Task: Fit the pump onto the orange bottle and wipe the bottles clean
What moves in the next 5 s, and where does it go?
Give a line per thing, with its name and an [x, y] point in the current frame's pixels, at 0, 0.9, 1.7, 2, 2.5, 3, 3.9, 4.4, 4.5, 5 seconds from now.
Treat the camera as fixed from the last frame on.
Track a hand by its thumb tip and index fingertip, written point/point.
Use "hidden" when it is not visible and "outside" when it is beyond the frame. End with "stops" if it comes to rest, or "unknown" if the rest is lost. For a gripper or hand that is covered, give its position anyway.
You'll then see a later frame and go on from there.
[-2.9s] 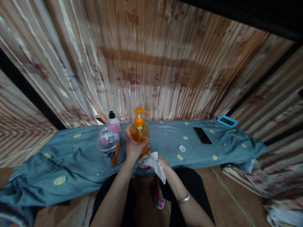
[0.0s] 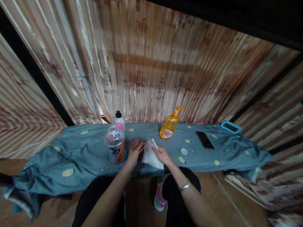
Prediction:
white tissue: [151, 154] [147, 151] [138, 149] [143, 150] [152, 154] stops
small clear bottle with pink label: [120, 124] [120, 124] [120, 124] [125, 124] [149, 139] [146, 142] stops
black bottle cap: [118, 114] [118, 114] [119, 114] [127, 113] [153, 125] [149, 132] stops
left hand: [142, 142]/[139, 141] [139, 153]/[138, 142] [147, 159]/[147, 149] [148, 166]/[150, 158] [143, 157]/[143, 153] [150, 146]/[145, 138] stops
right hand: [150, 147]/[150, 151] [147, 158]/[147, 161] [115, 117]/[117, 115] [122, 115]/[124, 114] [149, 128]/[150, 129] [143, 134]/[146, 132] [148, 135]/[147, 130] [148, 135]/[149, 127] [148, 135]/[151, 129] [147, 135]/[149, 130]

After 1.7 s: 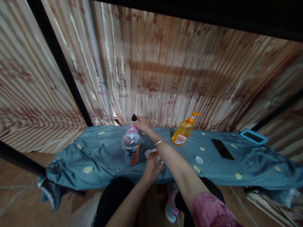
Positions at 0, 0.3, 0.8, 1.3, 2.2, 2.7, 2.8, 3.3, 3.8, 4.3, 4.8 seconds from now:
white tissue: [151, 153] [155, 154] [166, 159] stops
small clear bottle with pink label: [134, 127] [139, 127] [164, 143] [161, 146] [162, 145] stops
black bottle cap: [134, 117] [141, 116] [169, 129] [164, 137] [166, 135] stops
left hand: [161, 164]/[160, 153] [161, 171]/[163, 163] [156, 161]/[156, 157] [164, 151]/[159, 142] [166, 150]/[160, 142] stops
right hand: [130, 119]/[132, 117] [137, 118]/[138, 117] [164, 133]/[165, 133] [158, 138]/[161, 136] [164, 139]/[162, 134] [164, 140]/[164, 132] [163, 140]/[165, 133] [162, 139]/[164, 134] [163, 140]/[163, 134] [163, 139]/[163, 133] [164, 139]/[166, 132]

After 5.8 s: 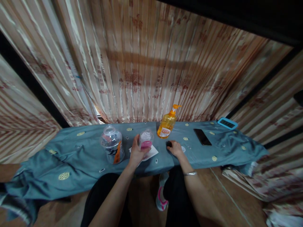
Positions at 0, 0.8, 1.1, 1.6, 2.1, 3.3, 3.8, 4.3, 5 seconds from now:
large clear bottle with orange label: [113, 145] [112, 145] [113, 145] [143, 165] [173, 165] [174, 165] [176, 165] [181, 167] hidden
left hand: [149, 148]/[140, 135] [122, 145]/[96, 133] [121, 146]/[106, 135] [150, 174]/[134, 148] [145, 147]/[130, 131] [150, 145]/[147, 135] stops
right hand: [165, 145]/[167, 143] [159, 156]/[163, 147] [157, 157]/[158, 151] [166, 174]/[150, 170] [187, 181]/[176, 173] [186, 178]/[182, 174] [190, 178]/[183, 172] [193, 192]/[192, 175] unknown

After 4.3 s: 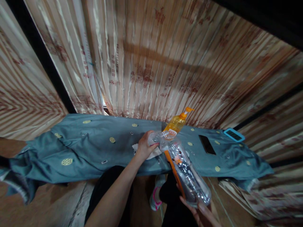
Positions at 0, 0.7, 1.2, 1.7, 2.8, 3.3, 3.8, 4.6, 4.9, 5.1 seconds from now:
large clear bottle with orange label: [186, 172] hidden hidden hidden hidden [193, 173] stops

